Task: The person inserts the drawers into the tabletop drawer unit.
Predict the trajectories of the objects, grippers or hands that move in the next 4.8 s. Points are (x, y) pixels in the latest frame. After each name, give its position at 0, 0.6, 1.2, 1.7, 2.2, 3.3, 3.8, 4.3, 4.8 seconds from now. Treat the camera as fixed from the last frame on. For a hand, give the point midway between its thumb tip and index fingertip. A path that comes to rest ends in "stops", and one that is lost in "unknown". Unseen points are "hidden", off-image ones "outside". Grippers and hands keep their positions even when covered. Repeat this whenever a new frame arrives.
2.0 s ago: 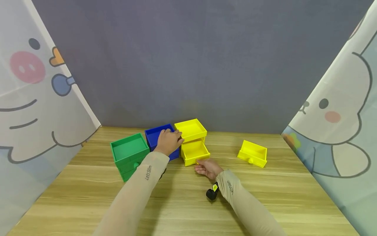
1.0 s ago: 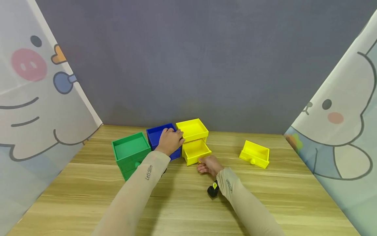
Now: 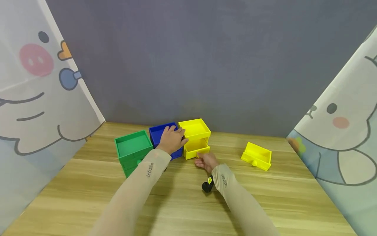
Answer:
right hand: (196, 157) (195, 157) (195, 155) (195, 155) (194, 155) (239, 166) (256, 170) stops

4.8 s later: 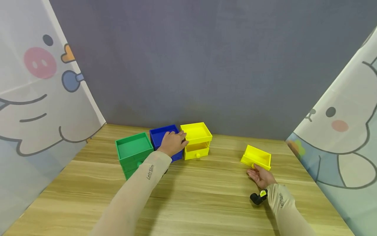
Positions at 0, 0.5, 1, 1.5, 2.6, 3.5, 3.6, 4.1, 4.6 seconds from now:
yellow plastic drawer with knob: (256, 158) (248, 159) (236, 158) (224, 157) (210, 158) (203, 155) stops
right hand: (255, 170) (249, 169) (238, 170) (225, 169) (213, 172) (204, 169) (204, 169) (204, 169) (203, 165)

